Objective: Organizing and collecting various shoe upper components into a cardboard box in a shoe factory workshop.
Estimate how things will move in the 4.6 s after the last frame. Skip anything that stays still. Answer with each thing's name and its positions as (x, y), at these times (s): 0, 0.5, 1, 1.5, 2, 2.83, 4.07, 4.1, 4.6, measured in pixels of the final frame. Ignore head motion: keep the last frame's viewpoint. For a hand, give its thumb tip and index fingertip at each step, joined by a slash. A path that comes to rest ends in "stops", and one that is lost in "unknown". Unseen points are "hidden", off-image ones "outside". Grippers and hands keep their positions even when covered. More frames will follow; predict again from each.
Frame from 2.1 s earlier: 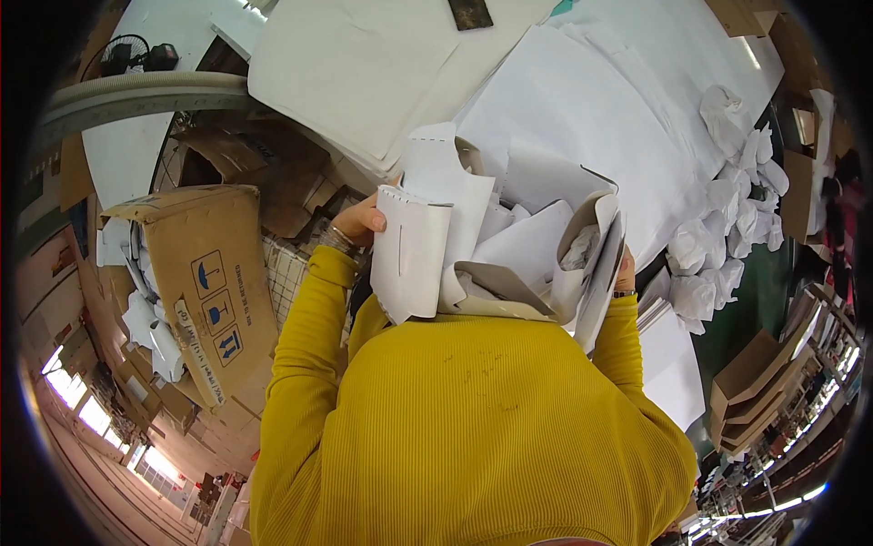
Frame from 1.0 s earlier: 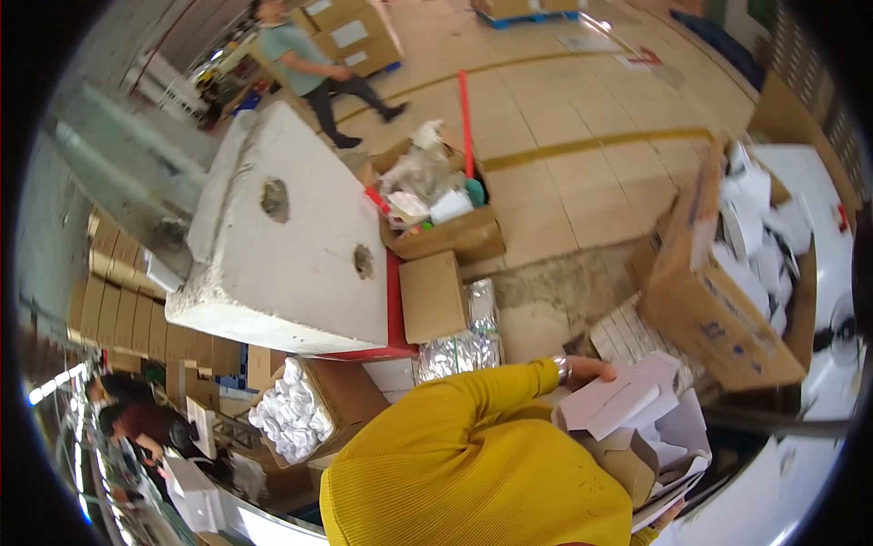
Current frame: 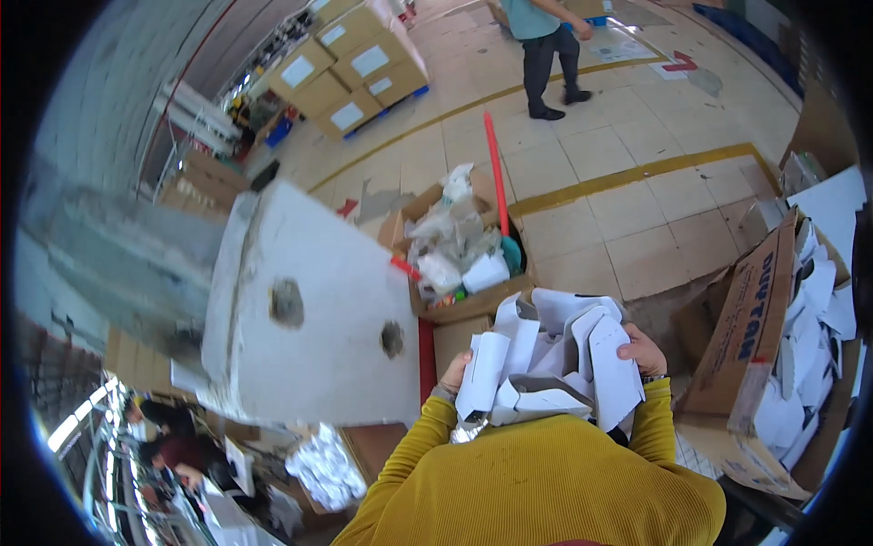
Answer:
bundle of white cardboard shoe inserts: (548, 362) (632, 239) (644, 158) (571, 87) (501, 75) (459, 58) (315, 118) (312, 121) (274, 147)
left hand: (471, 354)/(491, 354) (583, 207)/(597, 224) (620, 127)/(627, 141) (542, 70)/(551, 80) (469, 96)/(469, 108) (428, 69)/(436, 73) (302, 126)/(308, 127) (299, 128)/(305, 129) (265, 154)/(271, 154)
right hand: (617, 351)/(609, 335) (690, 252)/(683, 250) (697, 174)/(696, 181) (592, 59)/(595, 68) (514, 46)/(514, 56) (441, 50)/(438, 57) (322, 104)/(322, 111) (318, 105)/(319, 112) (277, 131)/(278, 138)

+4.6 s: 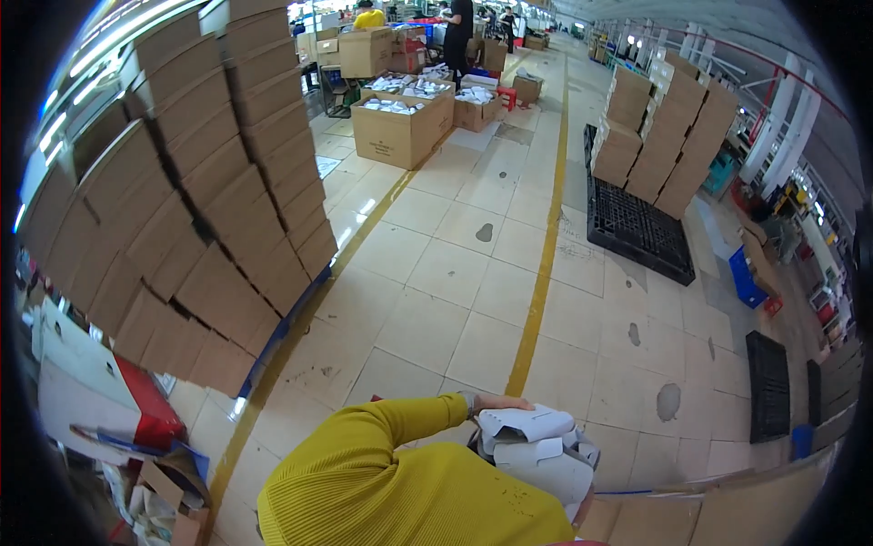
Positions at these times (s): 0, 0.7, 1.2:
bundle of white cardboard shoe inserts: (536, 448) (558, 232) (551, 161)
left hand: (533, 405)/(536, 419) (547, 207)/(552, 222) (540, 143)/(544, 155)
right hand: (587, 485)/(567, 468) (603, 243)/(587, 242) (582, 161)/(571, 165)

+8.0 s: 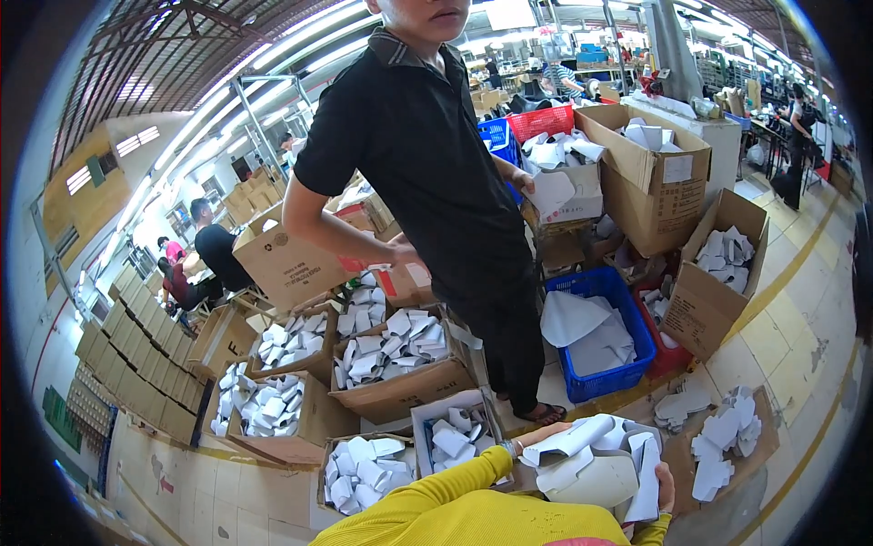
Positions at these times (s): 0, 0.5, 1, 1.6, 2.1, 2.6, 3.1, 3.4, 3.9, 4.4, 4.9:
bundle of white cardboard shoe inserts: (596, 464) (599, 466) (601, 467) (607, 465) (583, 457) (552, 456) (536, 446) (537, 442) (542, 444) (532, 434) (535, 424)
right hand: (660, 463)/(647, 467) (665, 466)/(651, 465) (666, 466)/(659, 471) (669, 449)/(650, 453) (643, 433)/(629, 435) (608, 434)/(593, 431) (590, 423)/(575, 415) (594, 423)/(577, 415) (596, 424)/(582, 416) (591, 405)/(578, 410) (592, 394)/(582, 396)

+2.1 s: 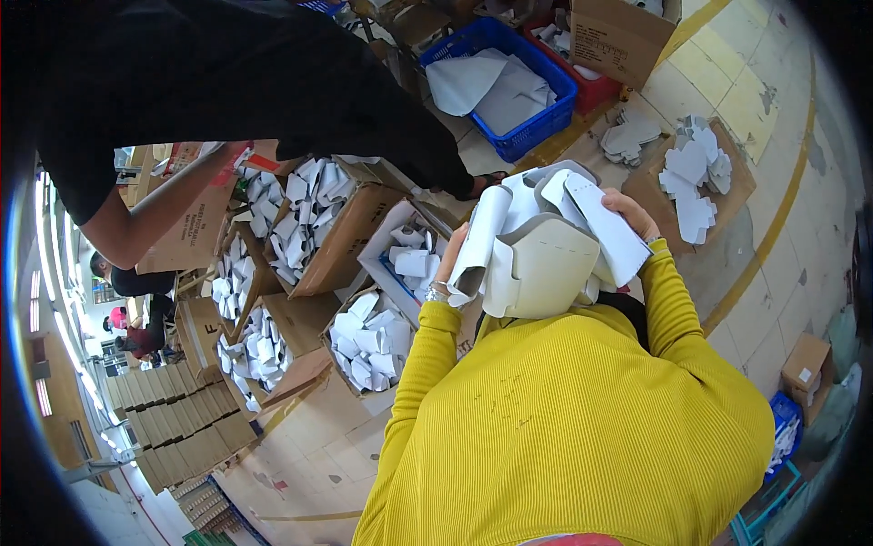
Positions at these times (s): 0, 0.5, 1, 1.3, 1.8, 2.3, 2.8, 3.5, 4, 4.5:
bundle of white cardboard shoe inserts: (543, 242) (506, 254) (481, 251) (480, 244) (487, 245) (471, 238) (468, 223) (494, 142) (524, 135) (475, 146)
left hand: (463, 221)/(479, 225) (425, 238)/(436, 244) (394, 248)/(410, 251) (394, 240)/(409, 247) (401, 227)/(419, 232) (389, 240)/(407, 232) (391, 215)/(407, 208) (409, 117)/(446, 133) (439, 105)/(473, 126) (449, 140)/(461, 152)
right hand: (604, 197)/(588, 200) (559, 213)/(540, 209) (527, 209)/(507, 199) (533, 206)/(510, 197) (537, 206)/(516, 196) (522, 178)/(511, 188) (518, 164)/(508, 169) (544, 100)/(527, 95) (558, 95)/(543, 89) (514, 89)/(502, 102)

